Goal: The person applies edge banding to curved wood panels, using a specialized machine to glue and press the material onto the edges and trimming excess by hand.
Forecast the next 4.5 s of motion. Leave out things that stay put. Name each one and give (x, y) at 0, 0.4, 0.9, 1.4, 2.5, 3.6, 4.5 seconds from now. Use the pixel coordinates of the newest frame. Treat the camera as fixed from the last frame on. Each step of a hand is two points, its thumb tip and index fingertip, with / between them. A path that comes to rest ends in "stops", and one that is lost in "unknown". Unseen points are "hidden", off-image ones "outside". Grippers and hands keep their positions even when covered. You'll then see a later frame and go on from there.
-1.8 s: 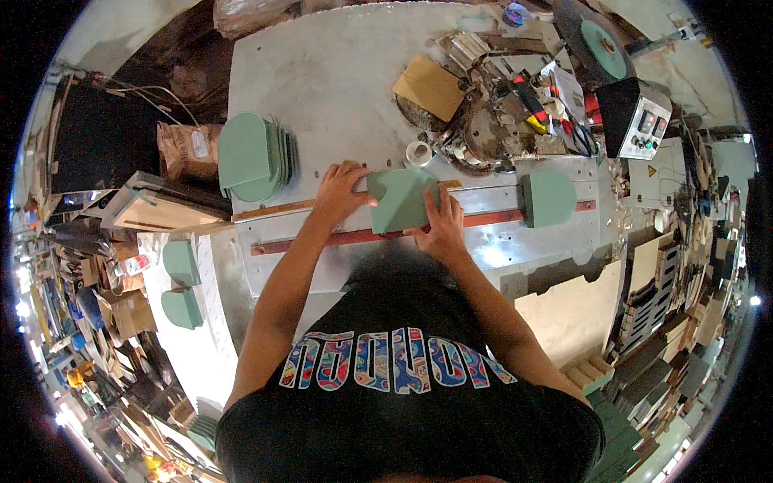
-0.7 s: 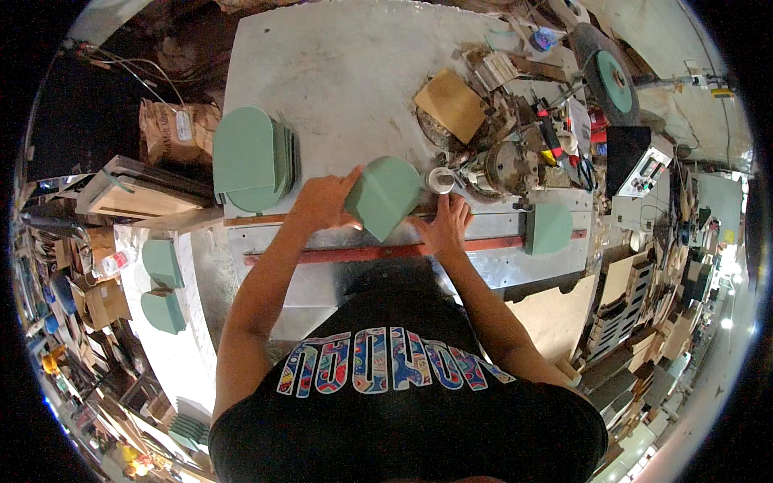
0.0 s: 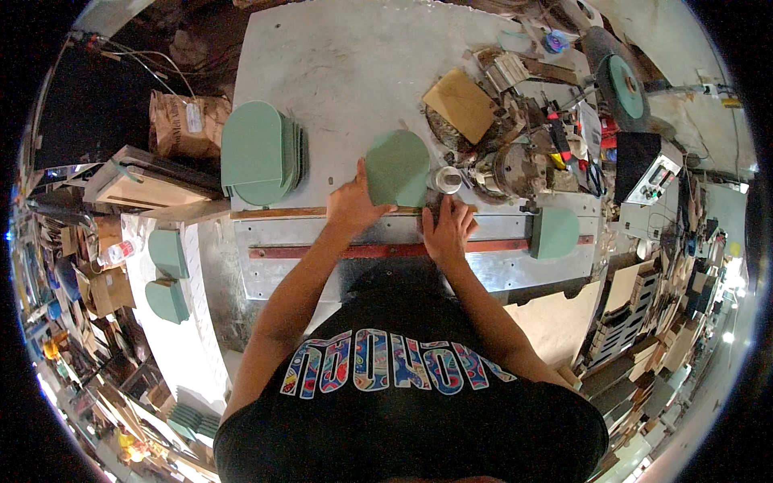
green arch-shaped panel: (397, 169) (382, 155) (365, 158) (368, 270) (363, 214) (358, 233) (358, 233)
green arch-shaped panel: (251, 144) (251, 144) (251, 144) (251, 144) (263, 132) (664, 376) (643, 275)
left hand: (393, 210)/(357, 159) (389, 200)/(342, 169) (351, 181)/(338, 171) (372, 260)/(347, 228) (238, 146)/(225, 145) outside/(535, 481) (552, 300)/(545, 306)
right hand: (424, 212)/(449, 193) (374, 201)/(404, 164) (396, 117)/(387, 118) (393, 220)/(398, 176) (385, 214)/(392, 196) (602, 338)/(651, 277) (601, 289)/(623, 245)

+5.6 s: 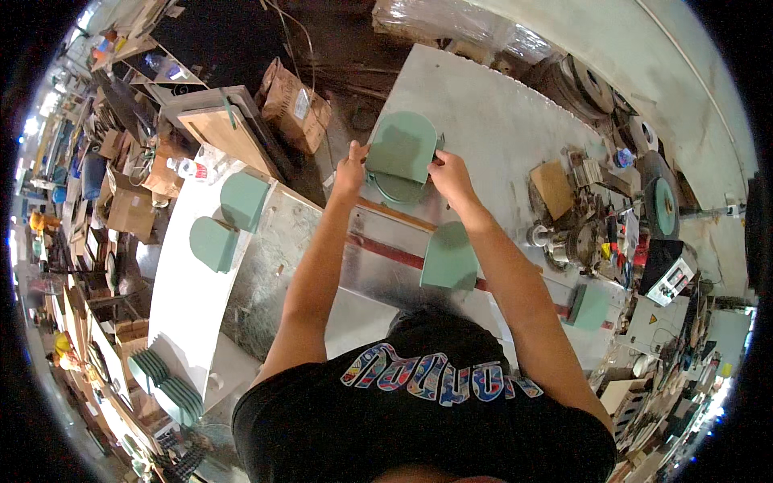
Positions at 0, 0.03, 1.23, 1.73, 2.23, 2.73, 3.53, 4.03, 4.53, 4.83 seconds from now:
green arch-shaped panel: (451, 257) (451, 257) (452, 248) (450, 195) (408, 159) stops
green arch-shaped panel: (591, 305) (591, 305) (591, 305) (591, 305) (591, 305) (591, 305) (591, 305) (582, 305) (527, 283) (530, 285)
left hand: (357, 141)/(369, 149) (355, 141)/(369, 149) (425, 246)/(416, 244) (413, 203)/(409, 190) (383, 188)/(381, 187) (374, 188)/(369, 184) (493, 278)/(490, 270) (523, 312)/(519, 306) (500, 293)/(496, 273) (505, 298)/(508, 258)
right hand: (430, 165)/(431, 160) (430, 165)/(430, 160) (479, 261)/(479, 257) (487, 196)/(494, 180) (440, 163)/(442, 155) (444, 172)/(443, 166) (515, 349)/(525, 335) (576, 330)/(586, 285) (515, 310)/(534, 269) (515, 309)/(546, 283)

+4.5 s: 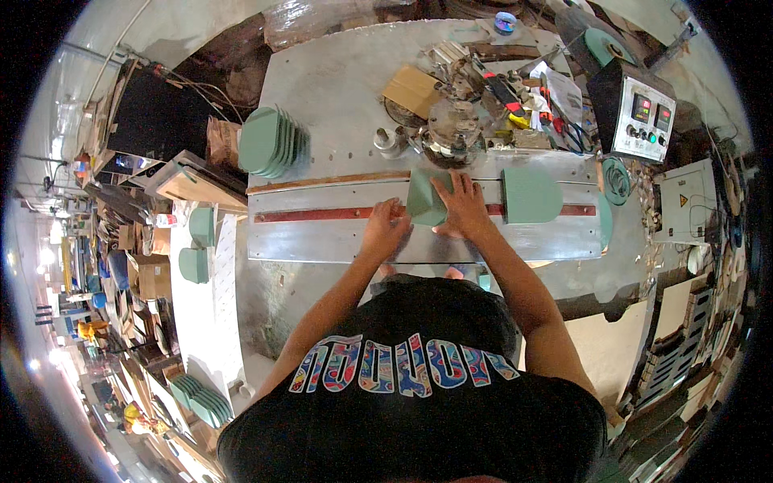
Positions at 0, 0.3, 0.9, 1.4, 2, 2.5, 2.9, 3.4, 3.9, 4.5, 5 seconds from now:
green arch-shaped panel: (432, 197) (439, 198) (421, 186) (394, 190) (370, 185) (361, 175) (362, 162) (367, 148) (354, 133) (301, 153) (365, 221)
left hand: (408, 219)/(398, 200) (420, 222)/(404, 181) (402, 208)/(391, 181) (369, 190)/(369, 167) (341, 201)/(353, 166) (339, 200)/(349, 154) (349, 197)/(344, 152) (364, 183)/(341, 150) (366, 163)/(337, 152) (301, 165)/(300, 152) (363, 213)/(359, 187)
right hand: (441, 232)/(435, 179) (443, 231)/(463, 189) (426, 220)/(445, 182) (399, 221)/(417, 183) (388, 216)/(402, 179) (386, 198)/(416, 172) (400, 189)/(421, 169) (393, 192)/(417, 170) (358, 135)/(387, 113) (331, 130)/(338, 116) (295, 177)/(323, 162)

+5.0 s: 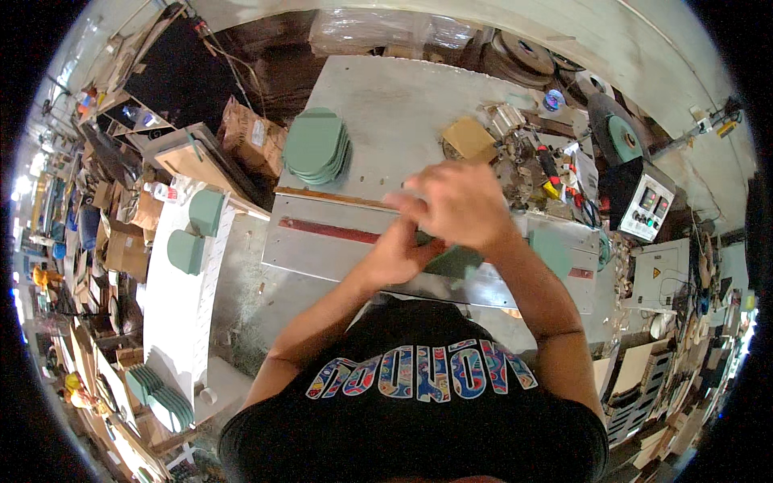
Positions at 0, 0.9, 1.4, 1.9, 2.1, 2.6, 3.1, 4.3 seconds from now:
green arch-shaped panel: (453, 257) (334, 208) (307, 132) (316, 136) (316, 134) (308, 131) stops
green arch-shaped panel: (551, 251) (551, 251) (551, 251) (551, 251) (551, 251) (551, 251) (546, 255) (466, 239)
left hand: (442, 249)/(441, 223) (328, 216)/(345, 223) (287, 146)/(288, 144) (293, 142)/(296, 147) (291, 143)/(292, 145) (368, 243)/(366, 234) (462, 262)/(463, 251) (417, 256)/(421, 252)
right hand: (400, 199)/(419, 191) (352, 187)/(351, 183) (338, 133)/(340, 130) (340, 138)/(350, 132) (342, 133)/(350, 125) (451, 262)/(454, 259) (543, 286)/(540, 234) (462, 278)/(497, 244)

